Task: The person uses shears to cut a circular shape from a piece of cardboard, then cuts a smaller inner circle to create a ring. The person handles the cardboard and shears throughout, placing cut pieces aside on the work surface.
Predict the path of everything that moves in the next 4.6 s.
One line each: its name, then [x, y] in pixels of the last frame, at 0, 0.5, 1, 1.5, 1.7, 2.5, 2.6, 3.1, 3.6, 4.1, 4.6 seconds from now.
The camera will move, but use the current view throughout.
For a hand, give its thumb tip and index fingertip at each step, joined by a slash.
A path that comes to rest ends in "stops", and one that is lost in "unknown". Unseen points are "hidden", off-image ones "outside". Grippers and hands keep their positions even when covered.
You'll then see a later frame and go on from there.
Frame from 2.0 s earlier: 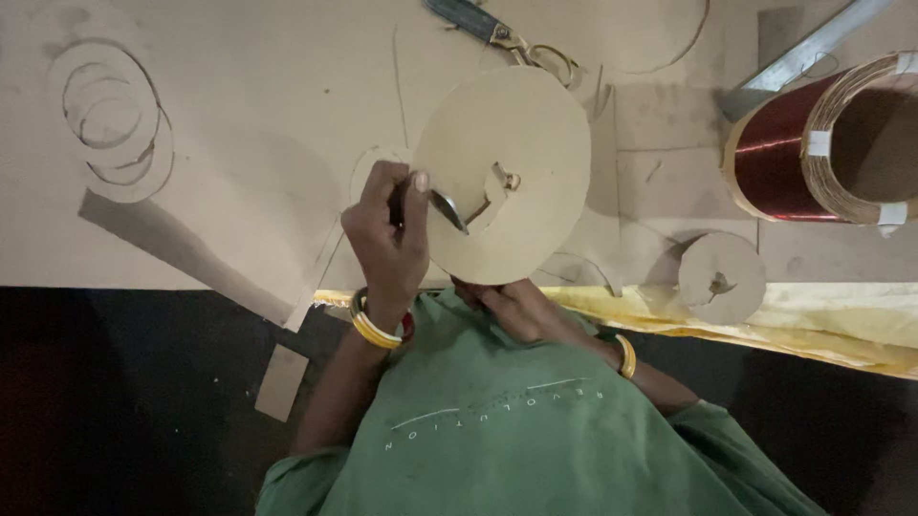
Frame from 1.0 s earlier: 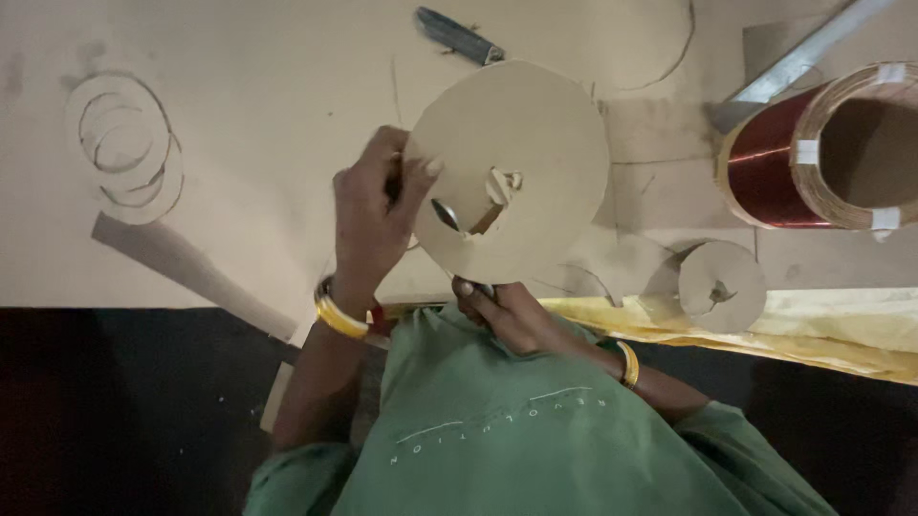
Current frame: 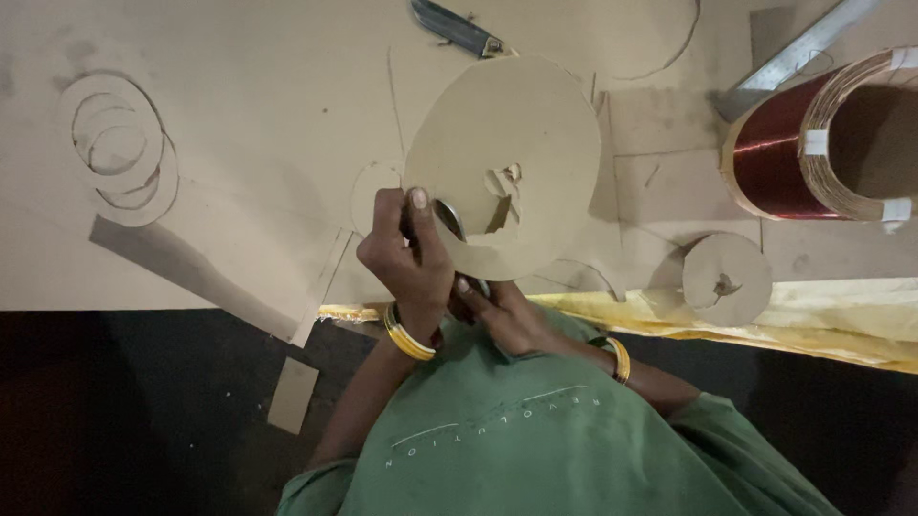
left hand: [417, 191]/[419, 209] [420, 143]/[401, 154] [423, 176]/[420, 184] [426, 181]/[421, 194] [403, 140]/[394, 153] [413, 190]/[412, 194] [415, 192]/[412, 195] [433, 205]/[426, 207] [420, 180]/[418, 186] [415, 188]/[417, 194] [413, 188]/[414, 203]
right hand: [462, 284]/[459, 268] [460, 281]/[459, 280] [460, 281]/[456, 290] [459, 281]/[454, 278] [460, 283]/[463, 291] [462, 285]/[456, 275] [460, 285]/[453, 285] [466, 288]/[462, 262] [454, 282]/[451, 287] [458, 278]/[452, 278] [460, 280]/[459, 285]

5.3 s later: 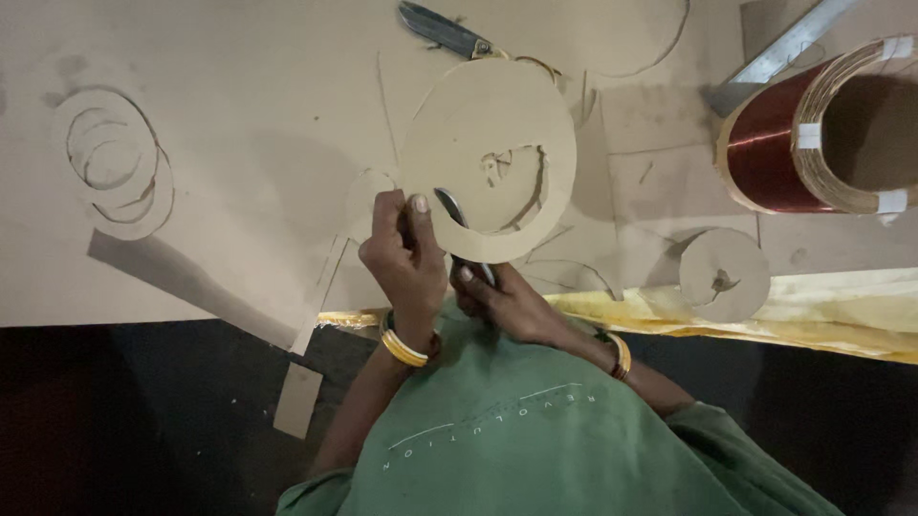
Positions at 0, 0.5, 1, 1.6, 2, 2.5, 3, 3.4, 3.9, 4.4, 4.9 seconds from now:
large cardboard disc cut into a ring: [488, 161] [477, 167] [470, 169] [485, 158] [487, 157] [470, 166] [460, 169] [458, 174] [447, 178] [453, 170] [473, 172]
small red-handled snips: [469, 252] [464, 258] [469, 258] [475, 253] [472, 251] [465, 255] [474, 249] [460, 249] [478, 235] [493, 232] [489, 238]
left hand: [420, 199]/[417, 208] [395, 165]/[387, 185] [399, 185]/[396, 200] [418, 212]/[419, 225] [411, 177]/[407, 193] [402, 169]/[394, 193] [403, 171]/[393, 191] [411, 170]/[399, 187] [404, 179]/[396, 196] [404, 193]/[403, 212] [414, 159]/[403, 169]
right hand: [461, 271]/[462, 281] [454, 279]/[453, 284] [463, 277]/[462, 285] [464, 270]/[455, 262] [462, 274]/[465, 278] [456, 276]/[445, 278] [464, 275]/[453, 279] [452, 271]/[444, 279] [459, 261]/[457, 266] [477, 257]/[473, 264] [479, 258]/[465, 256]

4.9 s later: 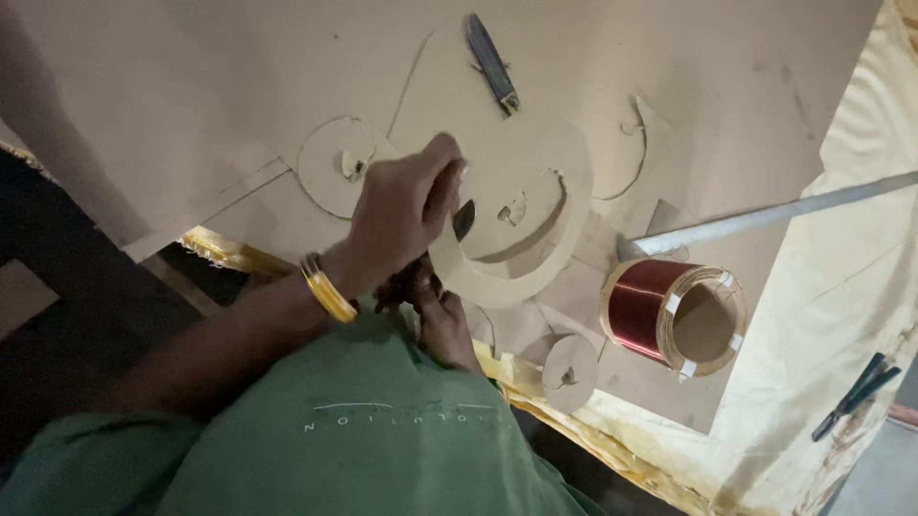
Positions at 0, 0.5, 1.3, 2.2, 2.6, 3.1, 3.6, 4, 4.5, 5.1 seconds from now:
large cardboard disc cut into a ring: [509, 211] [518, 208] [521, 205] [496, 199] [499, 207] [497, 209] [492, 223] [493, 219] [501, 226] [509, 220]
small red-handled snips: [443, 262] [440, 267] [433, 273] [417, 264] [415, 267] [419, 273] [401, 276] [401, 269] [398, 274] [411, 266]
left hand: [467, 167]/[451, 168] [444, 190]/[439, 190] [458, 184]/[451, 178] [437, 186]/[426, 188] [440, 202]/[430, 204] [438, 177]/[427, 185] [423, 203]/[414, 206] [450, 174]/[433, 172] [440, 189]/[429, 195] [450, 179]/[433, 183]
right hand: [426, 275]/[410, 266] [419, 276]/[402, 273] [416, 279]/[395, 266] [397, 274]/[386, 276] [396, 277]/[383, 273] [401, 282]/[382, 276] [384, 289]/[370, 281] [386, 281]/[370, 286] [379, 286]/[366, 286] [387, 284]/[382, 280]

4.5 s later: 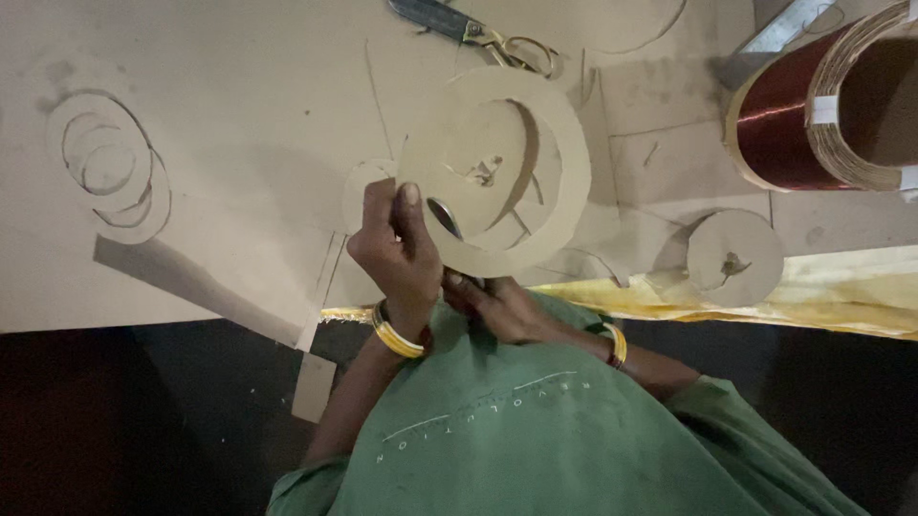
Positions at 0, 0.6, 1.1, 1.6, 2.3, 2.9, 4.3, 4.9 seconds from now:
large cardboard disc cut into a ring: [493, 171] [494, 161] [503, 163] [503, 160] [504, 165] [424, 126] [296, 75] [316, 125]
small red-handled snips: [463, 259] [465, 248] [467, 256] [470, 245] [465, 252] [472, 252] [497, 180] [497, 180]
large brass-handled shears: [475, 33] [475, 33] [475, 33] [475, 33] [475, 33] [475, 33] [494, 165] [422, 212]
inner cardboard cutout disc: hidden hidden hidden hidden [461, 159] [236, 151] stops
left hand: [407, 184]/[406, 194] [407, 170]/[399, 183] [407, 184]/[406, 199] [411, 177]/[412, 192] [410, 185]/[415, 199] [341, 174]/[354, 188] [245, 167]/[264, 161] [250, 204]/[266, 204]
right hand: [455, 278]/[450, 282] [457, 274]/[454, 272] [453, 272]/[455, 286] [459, 267]/[459, 269] [461, 272]/[451, 273] [470, 266]/[464, 256] [512, 262]/[516, 250] [470, 279]/[468, 267]

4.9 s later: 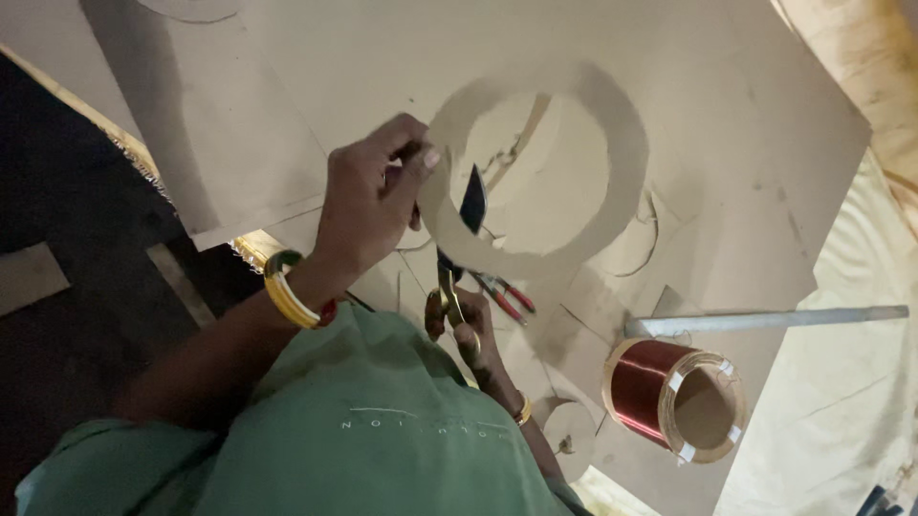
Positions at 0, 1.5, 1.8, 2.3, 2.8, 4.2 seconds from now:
large cardboard disc cut into a ring: [534, 169] [572, 240] [566, 242] [490, 89] outside hidden
small red-handled snips: [496, 290] [496, 290] [496, 290] [496, 290] [496, 290] [428, 310]
large brass-handled shears: [456, 258] [487, 247] [488, 246] [435, 212] [449, 241] [496, 287]
left hand: [431, 153]/[432, 162] [487, 208]/[482, 215] [481, 216]/[476, 223] [356, 109]/[364, 105] outside [427, 306]/[447, 293]
right hand: [464, 332]/[435, 321] [456, 323]/[450, 273] [464, 311]/[475, 251] [433, 277]/[421, 271] [452, 297]/[445, 305] [445, 349]/[461, 332]

